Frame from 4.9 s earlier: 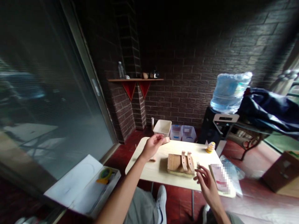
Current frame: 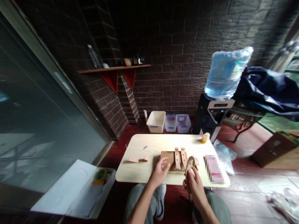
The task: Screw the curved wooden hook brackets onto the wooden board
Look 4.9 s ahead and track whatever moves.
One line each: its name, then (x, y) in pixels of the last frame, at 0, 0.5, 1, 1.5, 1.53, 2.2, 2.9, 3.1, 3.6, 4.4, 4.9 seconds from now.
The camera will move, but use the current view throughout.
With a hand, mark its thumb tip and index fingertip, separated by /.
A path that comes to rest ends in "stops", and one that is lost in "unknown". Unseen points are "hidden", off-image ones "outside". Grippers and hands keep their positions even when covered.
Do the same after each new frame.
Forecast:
curved wooden hook bracket: (190, 165) (181, 177) (181, 172) (177, 162) (177, 162) (178, 159) (177, 162) (177, 161) (177, 161) (179, 170) (177, 161)
left hand: (170, 164)/(170, 158) (168, 157)/(166, 154) (170, 174)/(166, 166) (169, 164)/(168, 162) (169, 163)/(168, 161) (169, 160)/(168, 158) (168, 166)/(167, 162) (168, 164)/(167, 160) (168, 163)/(168, 160) (168, 172)/(167, 167) (167, 164)/(166, 160)
right hand: (188, 169)/(186, 168) (183, 179)/(183, 183) (185, 170)/(185, 172) (182, 162)/(181, 163) (182, 161)/(181, 162) (185, 159)/(184, 161) (185, 163)/(184, 164) (186, 162)/(184, 163) (186, 162)/(185, 162) (189, 173)/(189, 169) (186, 163)/(185, 161)

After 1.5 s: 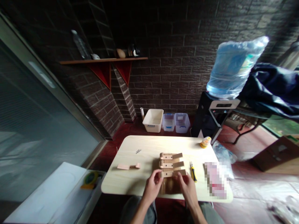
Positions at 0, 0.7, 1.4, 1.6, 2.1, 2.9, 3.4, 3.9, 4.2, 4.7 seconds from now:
curved wooden hook bracket: (173, 174) (174, 171) (173, 174) (173, 173) (173, 173) (175, 185) (173, 173) stops
left hand: (163, 177)/(163, 173) (164, 172)/(163, 168) (162, 179)/(161, 172) (162, 177)/(161, 170) (162, 176)/(162, 171) (161, 187)/(161, 180) (161, 177)/(160, 171) stops
right hand: (178, 174)/(178, 174) (183, 172)/(182, 173) (183, 176)/(181, 176) (183, 175)/(181, 174) (184, 175)/(182, 174) (187, 190)/(186, 182) (184, 176)/(183, 172) (183, 177)/(181, 176) (184, 175)/(183, 171) (184, 175)/(183, 171)

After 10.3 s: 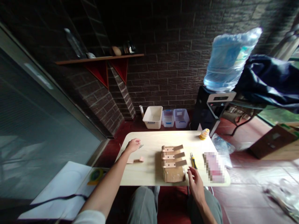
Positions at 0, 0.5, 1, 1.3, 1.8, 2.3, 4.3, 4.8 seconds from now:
yellow and black screwdriver: (193, 161) (193, 161) (193, 161) (193, 161) (193, 161) (193, 161) (193, 162) (204, 178)
small dark screw: hidden hidden hidden hidden (170, 164) (174, 211) (162, 218) (165, 217)
right hand: (188, 171)/(189, 168) (188, 168)/(189, 166) (189, 167)/(189, 166) (195, 166)/(195, 166) (180, 176)/(178, 172) (176, 215)/(176, 207) (190, 163)/(191, 158) (205, 189)/(202, 179)

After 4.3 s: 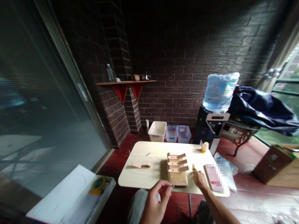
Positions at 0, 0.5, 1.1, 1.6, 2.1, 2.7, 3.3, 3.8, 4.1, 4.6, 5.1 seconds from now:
yellow and black screwdriver: (195, 170) (204, 180) (194, 218) outside outside outside outside (199, 222) (200, 219) (196, 221) (195, 222)
small dark screw: (172, 186) (174, 183) (180, 199) (181, 211) (180, 213) (183, 220) (183, 223) (190, 215) (192, 210) (187, 204) (187, 203)
left hand: (171, 188)/(171, 188) (173, 183)/(173, 182) (178, 203)/(178, 201) (178, 214)/(177, 211) (177, 216)/(176, 212) (183, 222)/(181, 219) outside/(184, 221) (191, 214)/(194, 213) (194, 211)/(198, 211) (188, 212)/(192, 209) unknown
right hand: (192, 168)/(193, 165) (203, 182)/(201, 178) outside/(188, 213) outside outside outside outside outside/(191, 219) outside/(193, 216) outside/(190, 217) outside/(189, 218)

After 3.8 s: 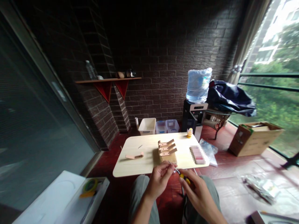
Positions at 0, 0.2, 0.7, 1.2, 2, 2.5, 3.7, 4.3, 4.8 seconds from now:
yellow and black screwdriver: (184, 177) (185, 176) (182, 178) (182, 178) (182, 175) (176, 172) (175, 134) stops
small dark screw: (174, 168) (176, 166) (172, 164) (172, 163) (172, 162) (164, 163) (168, 137) (165, 138) (163, 137)
right hand: (180, 180)/(176, 172) (181, 179)/(178, 171) (179, 180)/(176, 172) (179, 180)/(175, 173) (179, 176)/(174, 171) (171, 175)/(171, 169) (170, 134)/(170, 136) (169, 135)/(168, 137) (172, 133)/(170, 135)

